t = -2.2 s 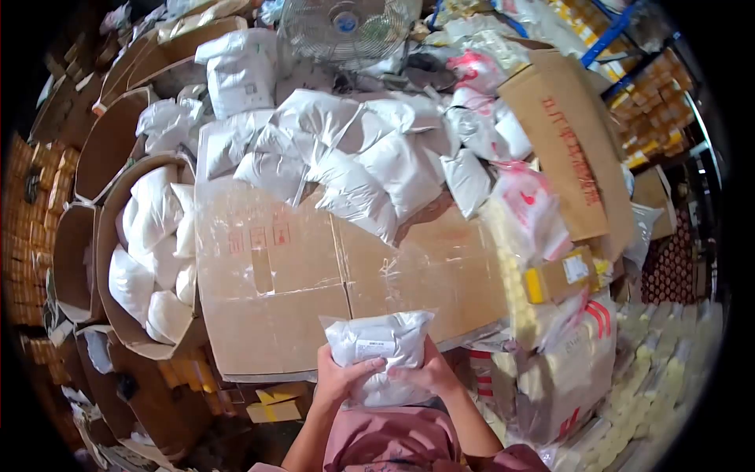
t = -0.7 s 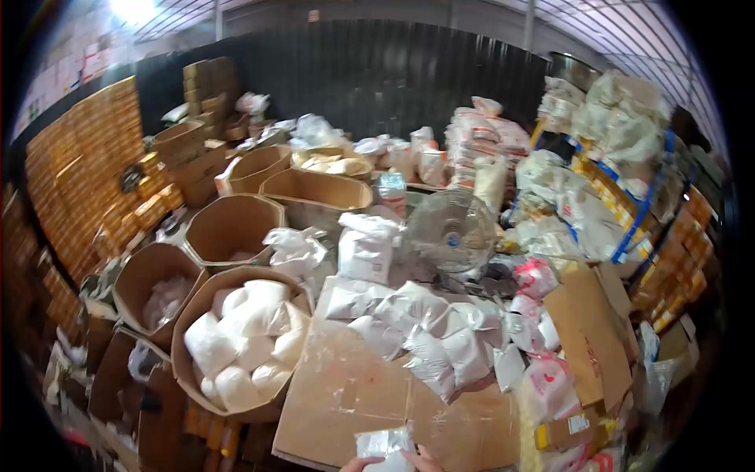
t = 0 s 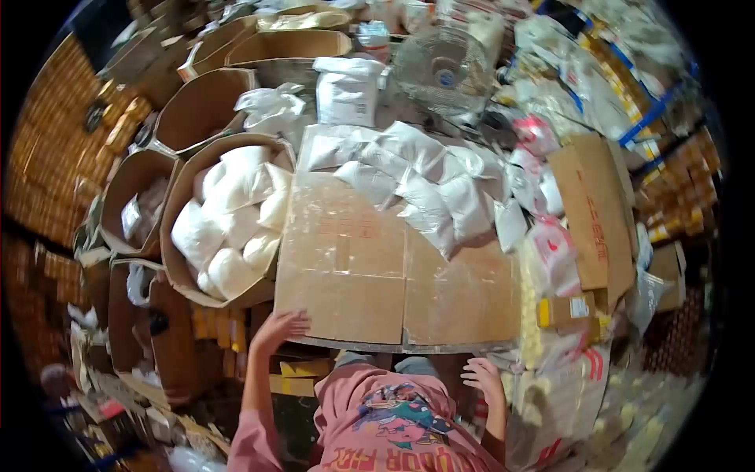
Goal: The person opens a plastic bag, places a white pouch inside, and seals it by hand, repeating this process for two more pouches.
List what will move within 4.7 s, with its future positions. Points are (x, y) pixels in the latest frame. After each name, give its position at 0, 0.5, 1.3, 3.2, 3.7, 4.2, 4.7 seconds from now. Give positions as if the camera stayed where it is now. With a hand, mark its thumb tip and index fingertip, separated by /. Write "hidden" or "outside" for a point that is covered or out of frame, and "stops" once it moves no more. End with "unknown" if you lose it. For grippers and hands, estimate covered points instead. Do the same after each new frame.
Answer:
white powder pouch: (475, 162) (475, 162) (475, 162) (481, 209) (437, 285) (417, 298) (417, 298)
left hand: (294, 314)/(302, 314) (296, 404)/(294, 404) (353, 346)/(352, 350) (361, 393)/(364, 394) (349, 337)/(351, 340) (358, 348)/(359, 351) (340, 355)/(338, 357)
right hand: (473, 364)/(470, 361) (451, 431)/(447, 436) (497, 337)/(494, 341) (487, 206)/(488, 214) (451, 272)/(451, 279) (416, 333)/(414, 336) (509, 350)/(507, 353)

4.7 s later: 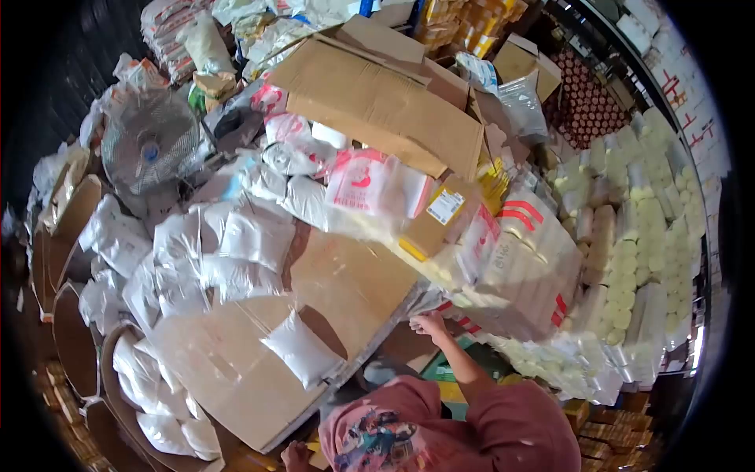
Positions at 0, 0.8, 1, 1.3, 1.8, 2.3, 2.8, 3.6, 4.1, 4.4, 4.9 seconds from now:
clear zip bag: hidden (370, 194) (363, 197) (326, 303) (288, 359) (249, 416) (255, 434) (276, 457) (283, 453) (273, 466) (268, 470)
left hand: (296, 440)/(296, 443) (310, 396)/(307, 394) (313, 390)/(309, 388) (331, 343)/(321, 342) (310, 381)/(308, 375) (243, 437)/(231, 418) (243, 446)/(248, 440) (270, 443)/(270, 440) (265, 443)/(268, 439) (258, 450)/(261, 446) (254, 454)/(258, 450)
right hand: (410, 317)/(412, 320) (385, 190)/(389, 192) (372, 195)/(376, 194) (350, 332)/(347, 328) (340, 412)/(336, 409) (269, 418)/(260, 403) (263, 433)/(261, 426) (278, 439)/(278, 433) (275, 450)/(268, 439) (271, 453)/(269, 445) (263, 457)/(264, 452)

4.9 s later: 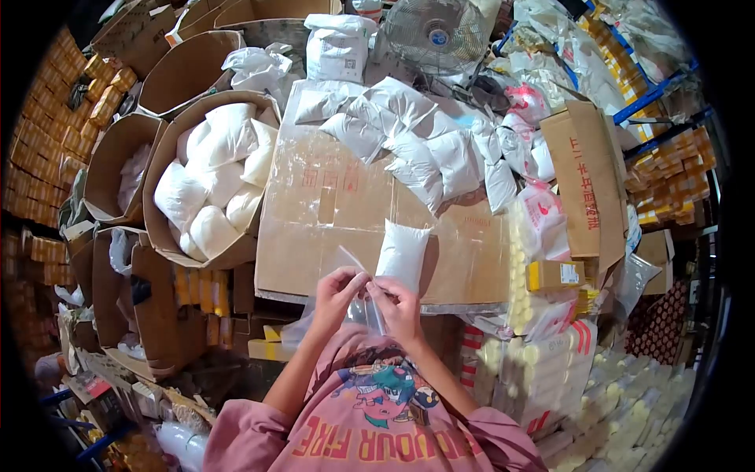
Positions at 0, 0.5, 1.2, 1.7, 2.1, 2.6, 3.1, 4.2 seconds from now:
clear zip bag: (336, 304) (329, 300) (321, 299) (328, 299) (324, 302) (313, 306) (300, 316) (318, 321)
left hand: (362, 277)/(366, 278) (358, 279)/(359, 283) (356, 276)/(356, 275) (359, 276)/(362, 276) (358, 278)/(361, 278) (358, 284)/(360, 286) (350, 294)/(351, 299) (349, 323)/(349, 332)
right hand: (372, 287)/(373, 284) (366, 294)/(367, 284) (362, 289)/(366, 282) (371, 287)/(370, 282) (370, 288)/(369, 282) (368, 292)/(369, 282) (360, 298)/(362, 297) (351, 328)/(356, 326)

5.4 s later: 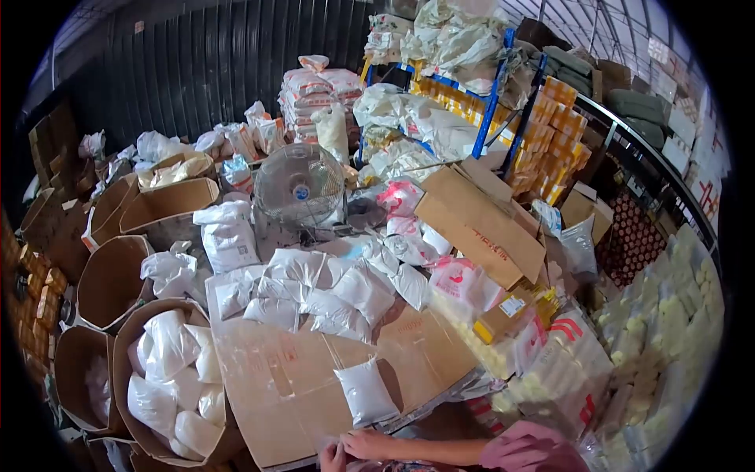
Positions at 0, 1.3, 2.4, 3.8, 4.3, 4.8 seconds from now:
clear zip bag: (329, 450) hidden (377, 443) (392, 463) (385, 430) (384, 418)
left hand: (338, 444)/(343, 442) (344, 455)/(342, 446) (347, 449)/(351, 432) (333, 426)/(338, 435) (369, 428)/(367, 427) (369, 428)/(365, 428)
right hand: (344, 445)/(350, 442) (349, 450)/(343, 448) (389, 422)/(378, 422) (398, 431)/(396, 435) (402, 421)/(401, 419) (400, 410)/(398, 406)

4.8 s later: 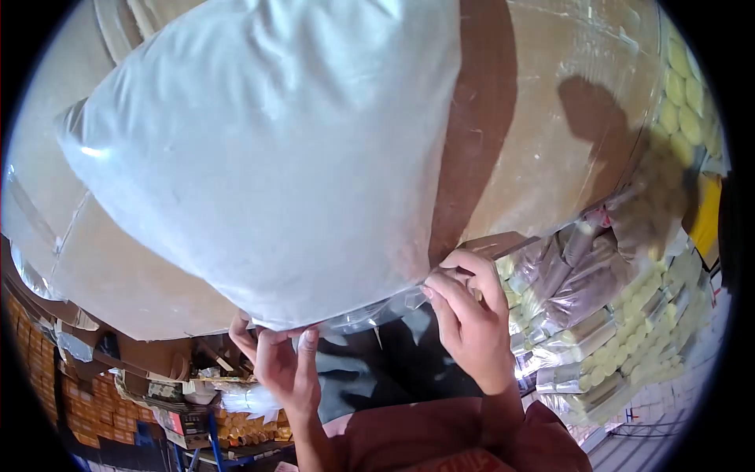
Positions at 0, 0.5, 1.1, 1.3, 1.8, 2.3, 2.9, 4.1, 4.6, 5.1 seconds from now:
white powder pouch: (283, 153) (288, 169) (294, 187) (296, 194) (296, 194) (296, 194) (296, 194) (275, 204) (245, 218) (277, 397)
clear zip bag: (368, 319) (365, 387) (384, 365) (374, 364) (380, 372) (394, 383) (358, 375) (328, 403) (306, 457) (316, 471)
left hand: (311, 331)/(299, 334) (286, 413)/(273, 385) (327, 380)/(330, 364) (321, 382)/(320, 357) (335, 410)/(322, 408) (325, 438)/(353, 404) (281, 400)/(287, 389) (245, 393)/(252, 379) (162, 389)/(173, 374) (188, 380)/(207, 369)
right hand: (436, 292)/(436, 277) (430, 353)/(466, 340) (433, 368)/(476, 349) (421, 359)/(475, 338) (452, 375)/(474, 346) (479, 361)/(472, 350) (449, 360)/(444, 357) (440, 307)/(443, 291) (406, 303)/(388, 292) outside

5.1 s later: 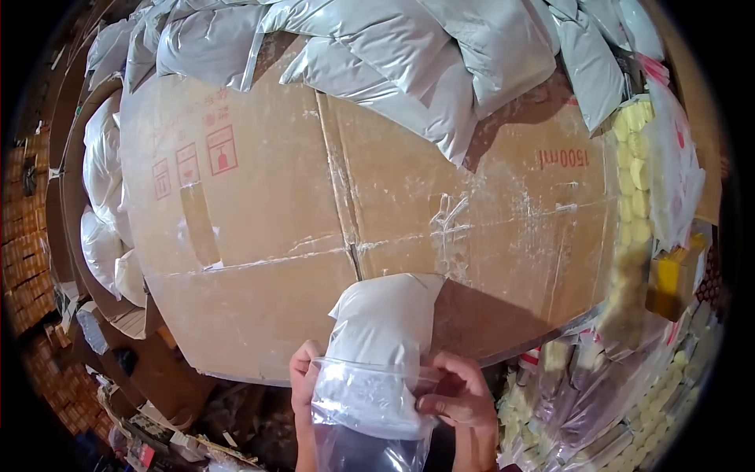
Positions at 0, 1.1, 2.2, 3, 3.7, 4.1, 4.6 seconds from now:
white powder pouch: (380, 352) (387, 375) (397, 377) (384, 384) (392, 433) (418, 428) (416, 376)
clear zip bag: (372, 415) (394, 423) (400, 403) (381, 400) (393, 429) (419, 456) (422, 422)
left hand: (314, 359)/(315, 366) (345, 386)/(365, 382) (355, 354)/(347, 352) (359, 360)/(346, 360) (339, 422)/(339, 426) outside (391, 432)/(380, 423)
right hand: (420, 401)/(419, 381) (422, 375)/(422, 379) (414, 361)/(406, 362) (423, 355)/(422, 349) (432, 448)/(435, 443) (493, 460)/(497, 462) (472, 411)/(482, 397)

